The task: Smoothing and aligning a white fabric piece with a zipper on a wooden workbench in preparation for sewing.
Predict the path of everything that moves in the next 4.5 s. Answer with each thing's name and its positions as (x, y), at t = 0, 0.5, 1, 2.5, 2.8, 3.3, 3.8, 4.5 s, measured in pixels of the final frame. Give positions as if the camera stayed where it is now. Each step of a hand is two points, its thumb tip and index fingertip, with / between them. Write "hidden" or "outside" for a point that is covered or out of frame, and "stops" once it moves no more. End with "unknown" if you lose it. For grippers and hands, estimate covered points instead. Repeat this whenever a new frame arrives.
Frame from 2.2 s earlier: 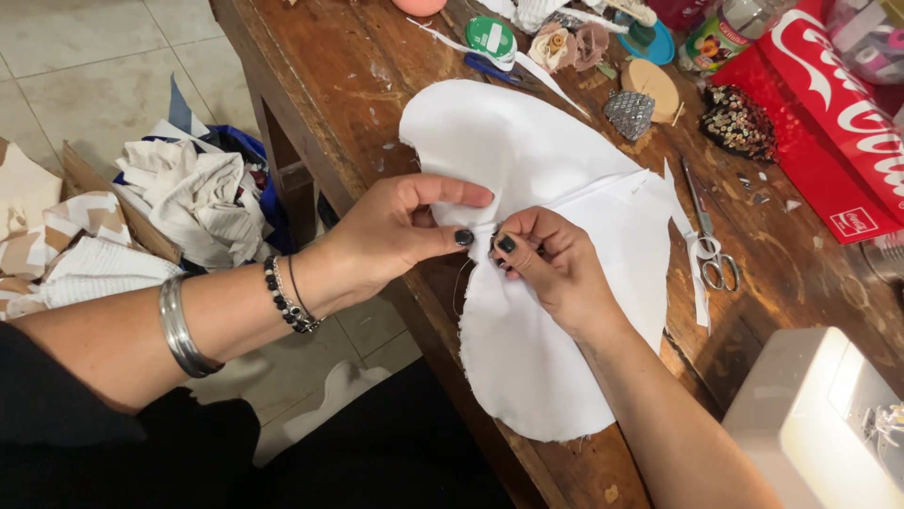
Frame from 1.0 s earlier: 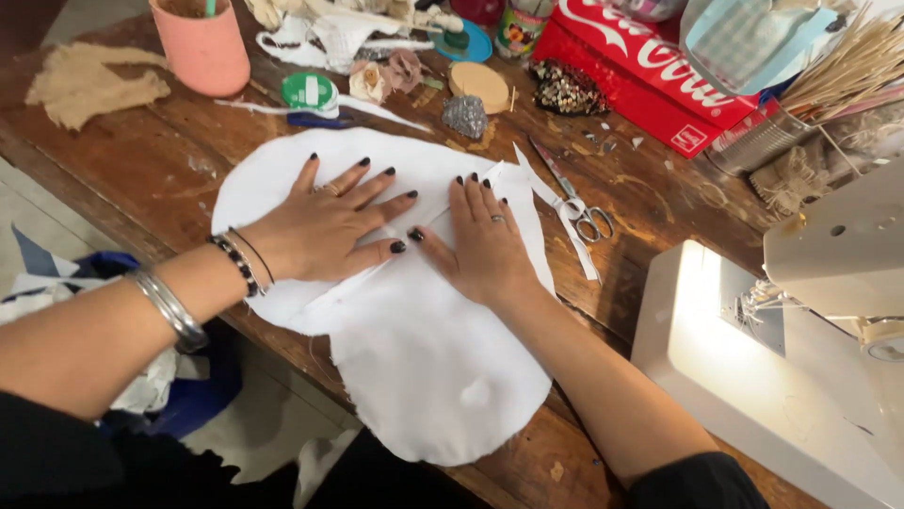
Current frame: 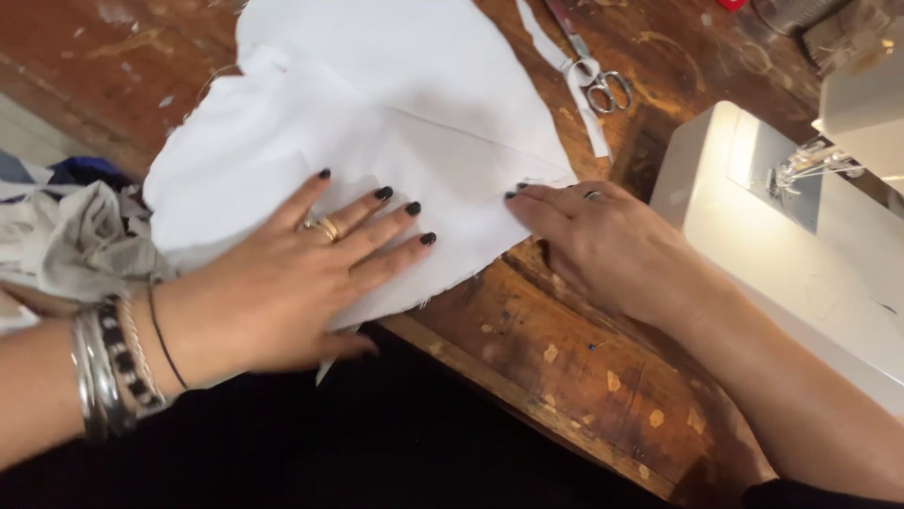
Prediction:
white heart-shaped fabric with zipper: (360, 148) (378, 155) (376, 155) (377, 147) (375, 155) (372, 157) (382, 147) (379, 146)
left hand: (361, 334)/(428, 242) (343, 307)/(375, 218) (427, 256)/(441, 239) (462, 261)/(452, 283) (447, 276)/(462, 269) (431, 284)/(444, 295) (377, 213)/(403, 163) (386, 257)/(377, 160)
right hand: (552, 243)/(506, 207) (534, 267)/(518, 253) (545, 236)/(534, 223) (502, 275)/(504, 264) (501, 283)/(496, 275) (547, 287)/(526, 274) (531, 246)/(501, 188) (425, 270)/(408, 182)

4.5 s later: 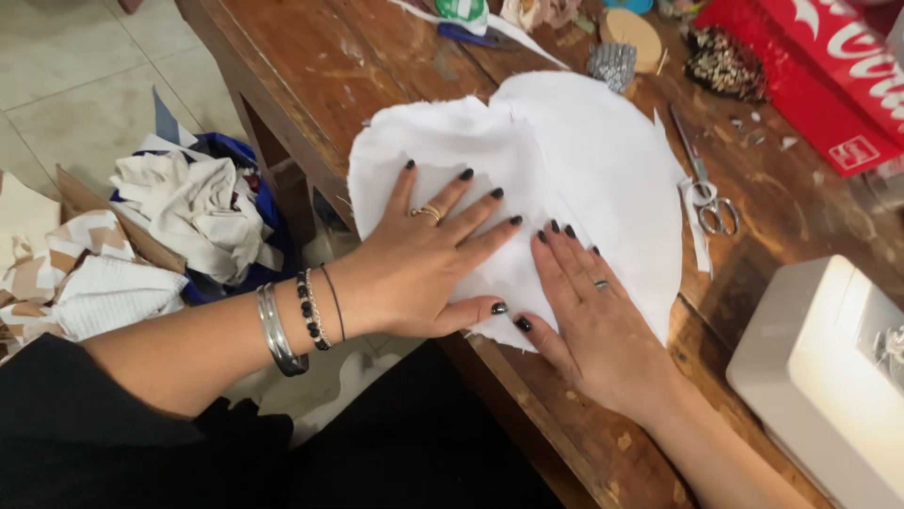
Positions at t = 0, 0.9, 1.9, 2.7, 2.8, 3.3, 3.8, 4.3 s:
white heart-shaped fabric with zipper: (523, 212) (524, 221) (546, 236) (527, 190) (528, 185) (533, 181) (529, 192) (531, 190)
left hand: (501, 305)/(514, 222) (473, 238)/(477, 145) (453, 195)/(453, 194) (468, 281)/(510, 285) (468, 273)/(506, 285) (504, 269)/(520, 269) (492, 285)/(527, 297) (497, 275)/(516, 289)
right hand: (526, 327)/(536, 247) (491, 361)/(500, 259) (549, 353)/(551, 296) (593, 361)/(584, 343) (610, 352)/(595, 332) (636, 328)/(612, 313) (739, 348)/(720, 320) (792, 346)/(785, 323)

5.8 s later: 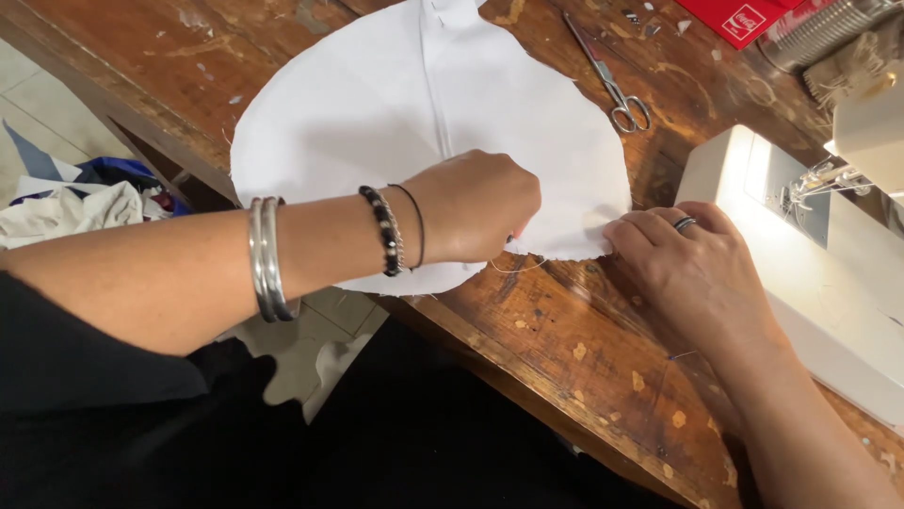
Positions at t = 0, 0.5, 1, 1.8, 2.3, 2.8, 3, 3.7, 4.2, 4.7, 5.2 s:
white heart-shaped fabric with zipper: (431, 148) (446, 162) (439, 162) (435, 143) (420, 145) (416, 139) (398, 129) (401, 113) (395, 124) (383, 130) (450, 172)
left hand: (481, 221)/(488, 243) (389, 283)/(431, 263) (483, 286)/(483, 192) (464, 325)/(468, 260) (437, 387)/(439, 287) (406, 378)/(435, 287) (379, 356)/(404, 264) (428, 366)/(430, 294) (341, 290)/(378, 286) (329, 295)/(361, 276) (298, 257)/(356, 225)
right hand: (630, 232)/(621, 234) (561, 337)/(552, 319) (508, 292)/(513, 199) (543, 252)/(515, 223) (452, 208)/(443, 132) (444, 182)/(440, 107) (469, 164)/(458, 101) (476, 177)/(448, 140) (632, 170)/(587, 155) (534, 188)/(487, 160) (598, 245)/(555, 213)

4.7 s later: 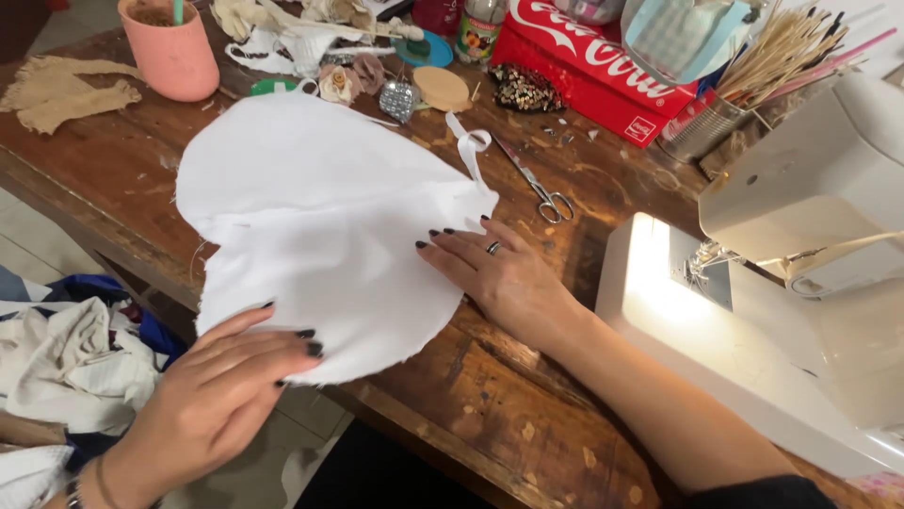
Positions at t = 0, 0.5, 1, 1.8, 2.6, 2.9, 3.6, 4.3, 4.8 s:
white heart-shaped fabric with zipper: (332, 233) (394, 263) (395, 257) (380, 251) (381, 256) (381, 262) (402, 258) stops
small sewing pin: hidden hidden (485, 331) (503, 338) hidden hidden hidden hidden hidden
left hand: (280, 382)/(311, 361) (256, 350)/(308, 315) (318, 238)/(347, 219) (460, 355)/(475, 331) (472, 364)/(470, 324) (481, 394)/(490, 352) (494, 377)/(490, 351) (468, 302)/(475, 295) (481, 324)/(478, 309)
right hand: (471, 271)/(427, 250) (535, 317)/(492, 291) (559, 338)/(522, 321) (522, 349)/(506, 344) (518, 296)/(521, 301) (560, 367)/(551, 360) (530, 356)/(527, 344) (526, 351)/(527, 347) (521, 351)/(527, 336)

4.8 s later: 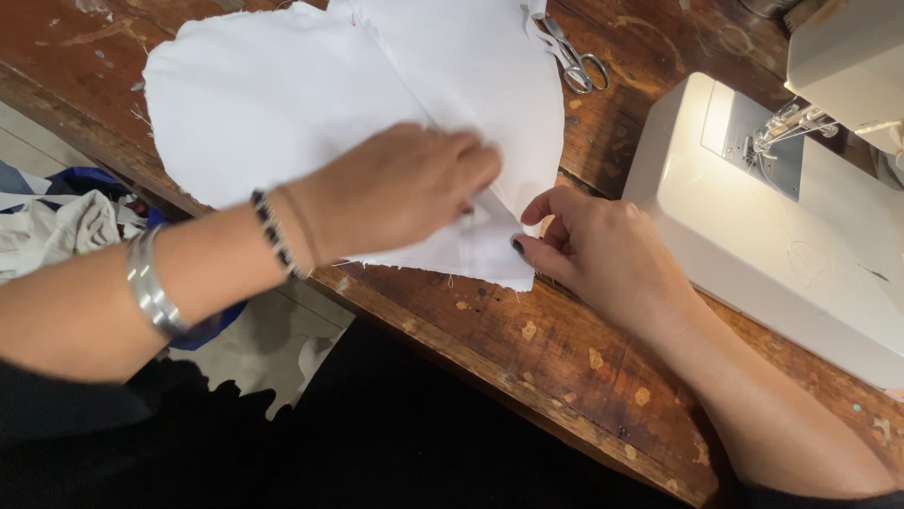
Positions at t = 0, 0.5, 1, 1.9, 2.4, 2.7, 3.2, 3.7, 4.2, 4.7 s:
white heart-shaped fabric with zipper: (374, 134) (369, 130) (368, 129) (366, 131) (361, 137) (361, 142) (359, 144) (361, 146) (360, 152) (356, 155)
small sewing pin: hidden hidden hidden hidden hidden hidden hidden (497, 237) (501, 262) (500, 266)
left hand: (477, 211)/(474, 192) (450, 273)/(481, 216) (466, 303)/(488, 227) (486, 246)/(491, 200) (492, 256)/(495, 191) (496, 263)/(493, 190) (496, 265)/(492, 191) (500, 357)/(481, 272) (506, 385)/(483, 274) (497, 389)/(483, 285)
right hand: (524, 243)/(533, 226) (493, 196)/(492, 197) (510, 204)/(533, 226) (529, 235)/(542, 228) (510, 236)/(504, 229) (547, 281)/(521, 257) (521, 242)/(532, 223) (514, 249)/(503, 238) (527, 268)/(514, 261) (529, 270)/(514, 261)

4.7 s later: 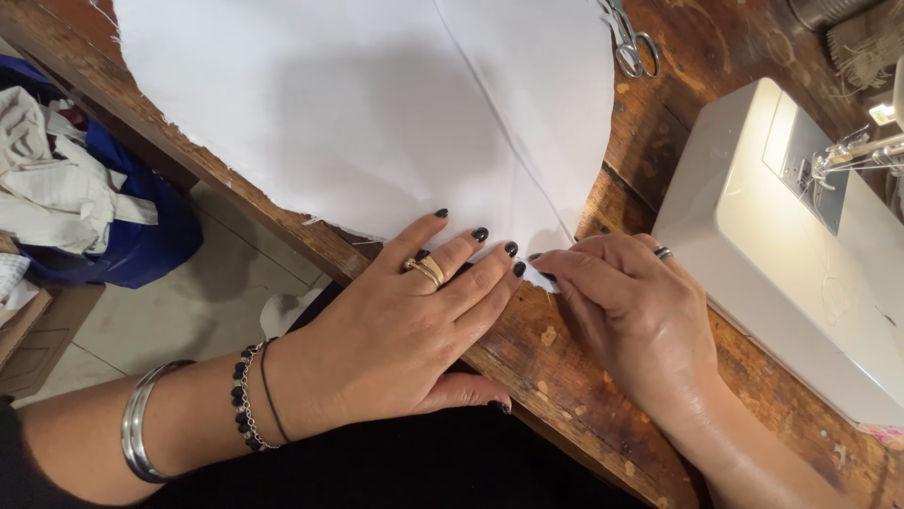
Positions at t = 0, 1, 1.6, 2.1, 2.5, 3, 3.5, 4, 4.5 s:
white heart-shaped fabric with zipper: (381, 106) (377, 101) (372, 96) (369, 89) (371, 89) (379, 84) (426, 87) (416, 86) (400, 82)
small sewing pin: (527, 262) hidden hidden hidden (503, 252) (507, 250) hidden hidden hidden
left hand: (515, 401)/(507, 281) (502, 403)/(512, 278) (498, 408)/(503, 280) (494, 409)/(491, 283) (487, 400)/(481, 276) (486, 396)/(479, 291) (517, 398)/(518, 259) (501, 409)/(507, 258) (447, 402)/(450, 220)
right hand: (557, 270)/(543, 258) (533, 252)/(535, 246) (529, 251)/(527, 249) (525, 254)/(521, 246) (518, 253)/(512, 247) (514, 302)/(529, 241) (576, 293)/(547, 276) (526, 341)/(542, 240) (480, 309)/(473, 174)

